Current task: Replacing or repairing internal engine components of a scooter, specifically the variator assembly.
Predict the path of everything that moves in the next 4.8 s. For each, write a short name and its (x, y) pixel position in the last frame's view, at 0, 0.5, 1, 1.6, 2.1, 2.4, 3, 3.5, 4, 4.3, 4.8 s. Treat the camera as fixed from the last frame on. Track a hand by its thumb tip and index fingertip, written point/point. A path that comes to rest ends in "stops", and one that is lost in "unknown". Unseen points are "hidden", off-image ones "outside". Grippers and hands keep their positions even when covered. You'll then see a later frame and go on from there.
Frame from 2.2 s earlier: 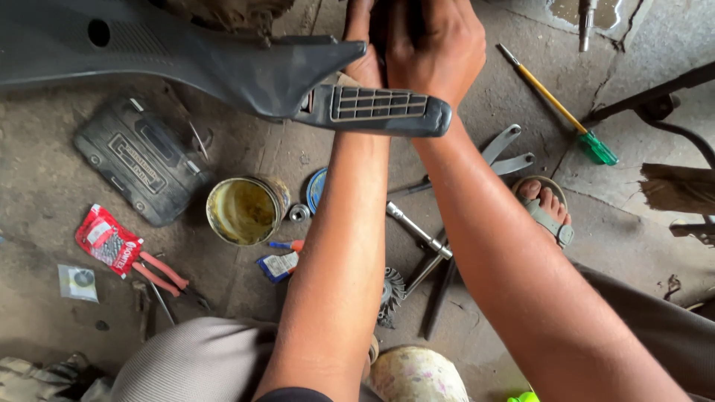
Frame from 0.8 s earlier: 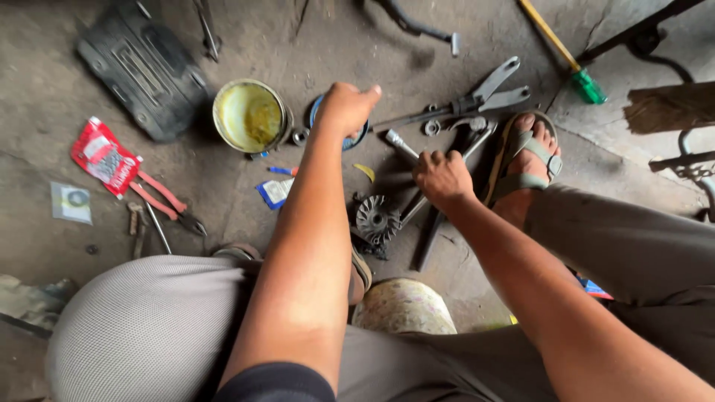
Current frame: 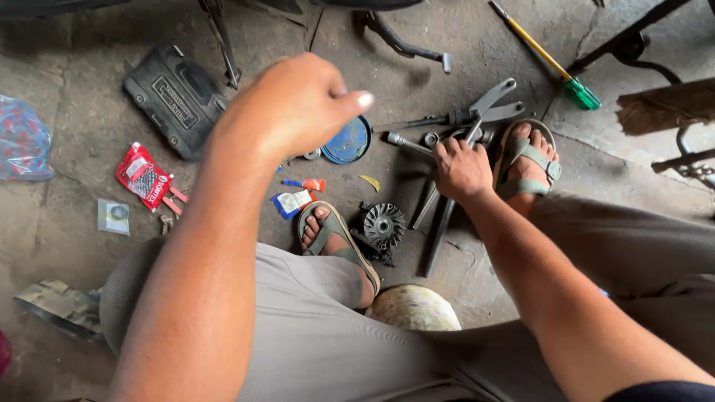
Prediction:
T-handle socket wrench: (436, 156) (417, 168) (411, 158) stops
left hand: (362, 101)/(332, 105) (370, 110)/(335, 105) (366, 85)/(333, 84) (390, 79)/(377, 96) (380, 56)/(340, 84) (374, 21)/(326, 35) (371, 20)/(327, 30) (371, 15)/(328, 31) (367, 20)/(322, 29) (365, 43)/(325, 54) outside
right hand: (440, 172)/(439, 156) (433, 170)/(439, 152) (437, 213)/(451, 193) (383, 113)/(401, 103) (407, 35)/(410, 21) outside outside outside outside outside outside

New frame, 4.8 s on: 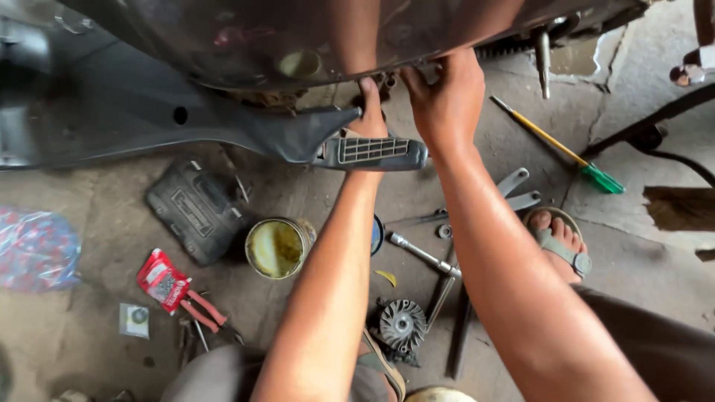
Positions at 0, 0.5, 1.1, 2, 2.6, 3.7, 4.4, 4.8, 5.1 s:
finned variator pulley assembly: hidden hidden (390, 73) (376, 64) (369, 73) (368, 69) (371, 77) (373, 79) (366, 73)
left hand: (371, 78)/(354, 80) (377, 69)/(386, 88) (377, 67)/(382, 79) (379, 59)/(380, 87) (365, 65)/(356, 53) (371, 61)/(346, 52) (374, 68)/(360, 57) (372, 65)/(379, 56) (373, 64)/(383, 56)
right hand: (405, 62)/(430, 42) (391, 66)/(406, 47) (388, 65)/(406, 49) (384, 60)/(399, 40) (390, 63)/(405, 51) (383, 64)/(400, 49) (390, 64)/(393, 55) (383, 64)/(394, 60) (377, 60)/(375, 59)

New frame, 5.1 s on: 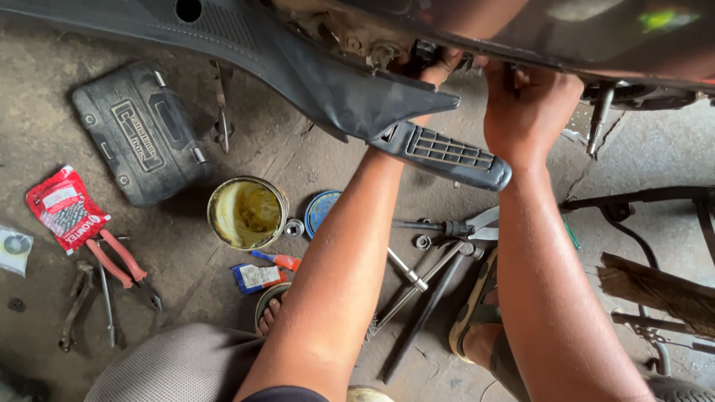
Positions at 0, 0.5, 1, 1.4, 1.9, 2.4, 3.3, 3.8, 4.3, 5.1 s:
long silver socket: hidden hidden hidden hidden hidden hidden hidden (332, 309) (331, 302) (362, 300)
finned variator pulley assembly: (467, 61) (470, 67) (454, 47) (457, 57) (462, 61) (458, 58) hidden hidden hidden hidden
left hand: (456, 53)/(459, 49) (447, 53)/(436, 39) (450, 49)/(423, 31) (445, 50)/(426, 30) (449, 50)/(430, 22) (451, 50)/(419, 29) (371, 202)/(371, 214) (204, 365)/(215, 353) outside/(286, 387) (363, 351)/(348, 319)
right hand: (487, 53)/(485, 50) (488, 57)/(500, 68) (463, 59)/(494, 45) (481, 57)/(501, 49) (472, 60)/(492, 37) (475, 51)/(480, 43) (355, 289)/(361, 264) (364, 293)/(373, 271) (337, 309)/(334, 292) (349, 309)/(344, 297)

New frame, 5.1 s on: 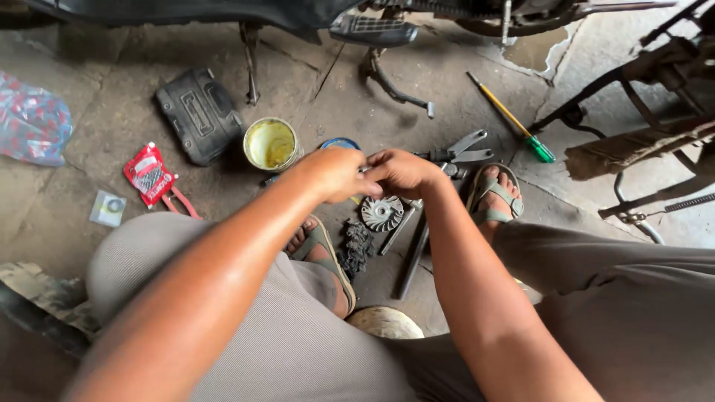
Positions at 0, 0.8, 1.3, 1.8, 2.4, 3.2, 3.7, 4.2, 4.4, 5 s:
long-handled claw hammer: (423, 237) (423, 237) (423, 237) (423, 237) (441, 237) (477, 71) (470, 62) (475, 52) (484, 52) (513, 97)
long silver socket: (366, 170) (398, 31) (394, 15) (398, 33) (396, 29) (409, 37) (408, 34) (410, 36) (411, 34) (420, 40)
left hand: (370, 186)/(358, 174) (385, 31)/(404, 48) (379, 18)/(404, 30) (387, 27)/(402, 35) (386, 19)/(400, 26) (400, 26)/(416, 36) (399, 23)/(414, 32) (403, 26)/(416, 27) (403, 21)/(420, 28) (412, 27)/(422, 32)
right hand: (360, 184)/(356, 184) (395, 63)/(389, 74) (394, 32)/(384, 51) (438, 132)/(445, 151) (445, 219)/(451, 223) (456, 108)/(466, 100) (454, 106)/(454, 95) (459, 97)/(459, 83) (464, 89)/(471, 79) (471, 122)/(481, 114)

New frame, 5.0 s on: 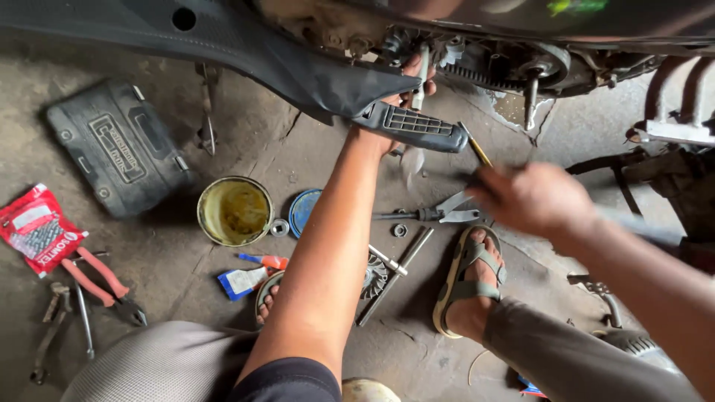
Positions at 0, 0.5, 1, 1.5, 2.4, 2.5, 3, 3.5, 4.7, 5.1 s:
long-handled claw hammer: (536, 203) (443, 304) (426, 302) (424, 318) stops
long silver socket: (421, 78) (422, 166) hidden hidden (336, 274) stops
small metal washer: hidden hidden hidden (408, 222) (425, 135) hidden hidden hidden hidden hidden
left hand: (414, 60)/(423, 65) (423, 158)/(418, 176) (335, 269)/(326, 262) (401, 209)/(398, 218) (429, 103)/(341, 29) (447, 108)/(344, 36) (449, 98)/(336, 32) (441, 101)/(336, 32) stops
right hand: (470, 196)/(480, 184) (435, 259)/(439, 271) (425, 270)/(434, 280) (413, 230)/(422, 222) (432, 143)/(431, 133) (441, 110)/(443, 101) (444, 46)/(447, 47) (445, 43)/(446, 42) (453, 35)/(445, 39) (447, 39)/(440, 42)

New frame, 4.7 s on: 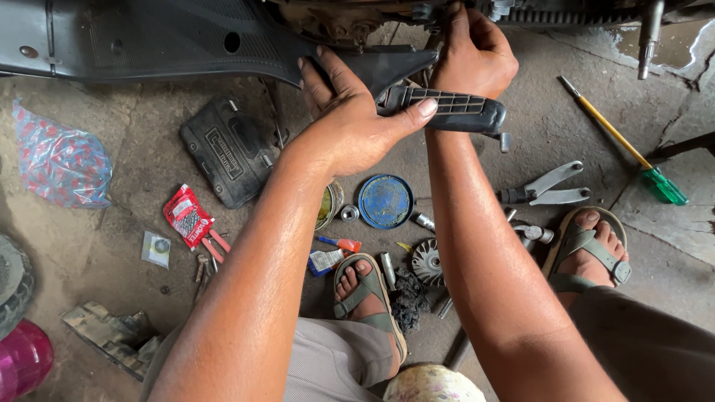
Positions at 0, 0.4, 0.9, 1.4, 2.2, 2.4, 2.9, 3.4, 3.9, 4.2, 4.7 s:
finned variator pulley assembly: (458, 8) (458, 8) (458, 8) (458, 8) (458, 8) (473, 25) (453, 12) hidden hidden hidden hidden
left hand: (430, 112)/(315, 52) (429, 111)/(313, 50) (425, 116)/(314, 61) (424, 118)/(309, 58) (419, 117)/(309, 68) (436, 180)/(392, 147) (452, 16)/outside (440, 33)/(413, 16) (440, 26)/(417, 5) (440, 43)/(428, 30) (420, 23)/(422, 13)
right hand: (462, 6)/(459, 11) (460, 11)/(458, 14) (455, 18)/(458, 21) (454, 16)/(453, 23) (468, 32)/(507, 19) (492, 16)/outside (469, 13)/outside (477, 17)/outside (496, 12)/outside (490, 16)/outside (501, 26)/outside

